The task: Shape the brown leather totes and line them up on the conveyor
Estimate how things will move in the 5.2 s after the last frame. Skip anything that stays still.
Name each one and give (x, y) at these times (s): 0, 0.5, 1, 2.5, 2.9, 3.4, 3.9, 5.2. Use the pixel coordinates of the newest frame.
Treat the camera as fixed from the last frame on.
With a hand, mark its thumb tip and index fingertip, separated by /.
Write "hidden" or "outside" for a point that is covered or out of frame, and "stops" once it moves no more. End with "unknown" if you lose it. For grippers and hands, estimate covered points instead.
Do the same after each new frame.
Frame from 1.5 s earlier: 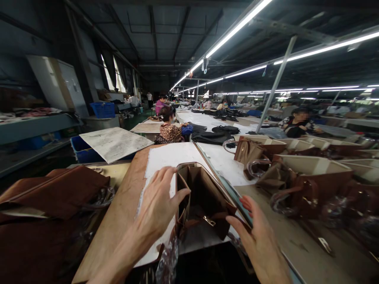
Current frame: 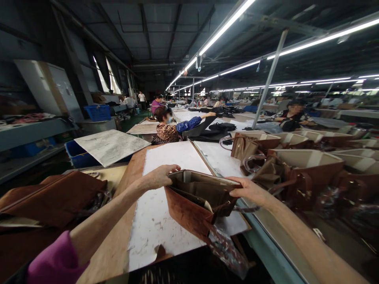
left hand: (168, 183)/(183, 173) (187, 186)/(202, 183) (187, 172)/(186, 175) (189, 175)/(186, 177) (188, 175)/(186, 177) (187, 175)/(186, 176) (187, 174)/(192, 174) (188, 174)/(191, 175)
right hand: (233, 194)/(220, 180) (232, 195)/(221, 183) (229, 189)/(222, 180) (227, 178)/(224, 176) (226, 177)/(224, 177) (226, 177)/(224, 177) (220, 181)/(218, 172) (205, 180)/(206, 173)

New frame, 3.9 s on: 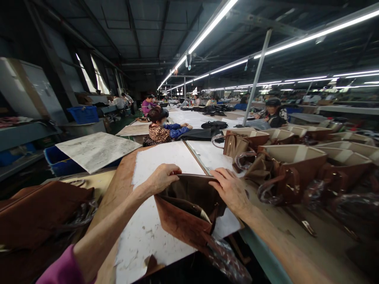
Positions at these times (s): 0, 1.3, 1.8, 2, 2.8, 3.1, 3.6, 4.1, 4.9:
brown leather tote with tan lining: (188, 208) (188, 210) (188, 209) (187, 209) (189, 212) (188, 211) (188, 210) (189, 211) (202, 211)
left hand: (176, 178)/(182, 178) (178, 178)/(181, 178) (177, 178)/(180, 179) (177, 178)/(180, 178) (187, 177)/(184, 180) (187, 177)/(184, 181) (188, 177)/(185, 181) (188, 179)/(186, 183) (171, 167)/(170, 160)
right hand: (212, 182)/(209, 173) (196, 182)/(196, 175) (194, 179)/(196, 179) (193, 177)/(196, 180) (213, 184)/(212, 170) (217, 185)/(215, 176) (215, 179)/(214, 182) (209, 179)/(211, 182) (206, 175)/(212, 181)

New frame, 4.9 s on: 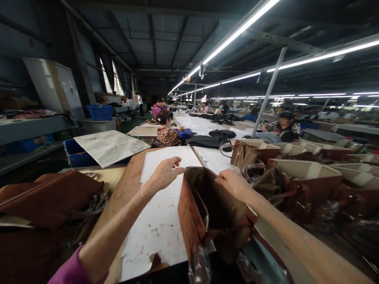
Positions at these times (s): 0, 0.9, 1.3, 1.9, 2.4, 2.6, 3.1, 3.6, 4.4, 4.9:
brown leather tote with tan lining: (210, 215) (214, 218) (215, 218) (213, 216) (211, 216) (209, 216) (209, 215) (210, 216) (209, 214) (197, 216)
left hand: (185, 169)/(183, 162) (193, 175)/(201, 170) (198, 175)/(202, 175) (195, 171)/(197, 172) (193, 171)/(194, 168) (193, 172)/(193, 169) (196, 176)/(198, 172) (198, 174)/(198, 171) (194, 209)/(186, 189) (172, 196)/(178, 190)
right hand: (216, 180)/(221, 187) (211, 178)/(208, 175) (212, 178)/(208, 175) (206, 173)/(207, 173) (203, 172)/(202, 174) (203, 172)/(202, 174) (208, 172)/(208, 175) (208, 173)/(209, 176) (208, 173)/(201, 171) (214, 182)/(205, 181)

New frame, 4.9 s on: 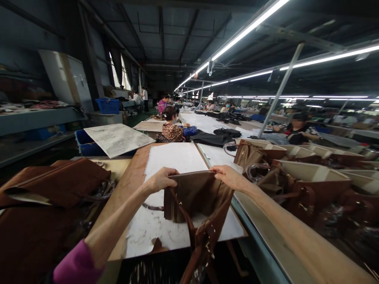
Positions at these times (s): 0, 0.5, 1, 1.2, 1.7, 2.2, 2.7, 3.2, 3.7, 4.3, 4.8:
left hand: (176, 186)/(182, 182) (178, 179)/(179, 179) (179, 177)/(180, 176) (189, 177)/(188, 176) (198, 175)/(197, 176) (207, 172)/(208, 175) (209, 172)/(209, 176) (197, 173)/(196, 179) (193, 173)/(192, 180) (174, 179)/(171, 188) (172, 182)/(171, 189)
right hand: (217, 177)/(208, 176) (211, 175)/(207, 176) (212, 174)/(209, 176) (211, 173)/(209, 175) (212, 173)/(209, 175) (214, 173)/(210, 175) (215, 173)/(210, 173) (211, 174)/(211, 177) (205, 171)/(206, 174) (206, 171)/(207, 176) (209, 173)/(206, 177)

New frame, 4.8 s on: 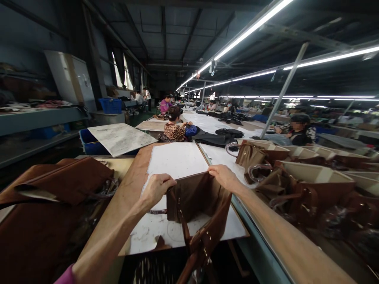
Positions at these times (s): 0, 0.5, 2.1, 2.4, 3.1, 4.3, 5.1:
brown leather tote with tan lining: (198, 209) (194, 212) (213, 199) (202, 209) (200, 207) (204, 206) (207, 204)
left hand: (175, 181)/(173, 188) (171, 189)/(167, 199) (185, 185)/(188, 177) (181, 173)/(184, 169) (202, 180)/(201, 182) (198, 175)/(203, 170) (208, 176)/(209, 179)
right hand: (210, 173)/(208, 176) (204, 181)/(202, 175) (229, 198)/(227, 195) (213, 223)/(216, 224) (223, 195)/(225, 184) (234, 184)/(232, 186) (240, 184)/(237, 186)

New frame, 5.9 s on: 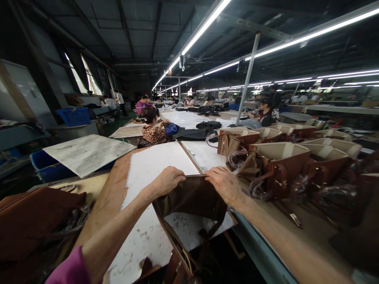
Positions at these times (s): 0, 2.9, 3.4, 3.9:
brown leather tote with tan lining: (189, 211) (195, 209) (190, 214) (198, 223)
left hand: (185, 178)/(184, 185) (187, 177)/(186, 182) (186, 179)/(183, 184) (196, 181)/(198, 185)
right hand: (207, 179)/(206, 177) (202, 186)/(200, 182) unknown

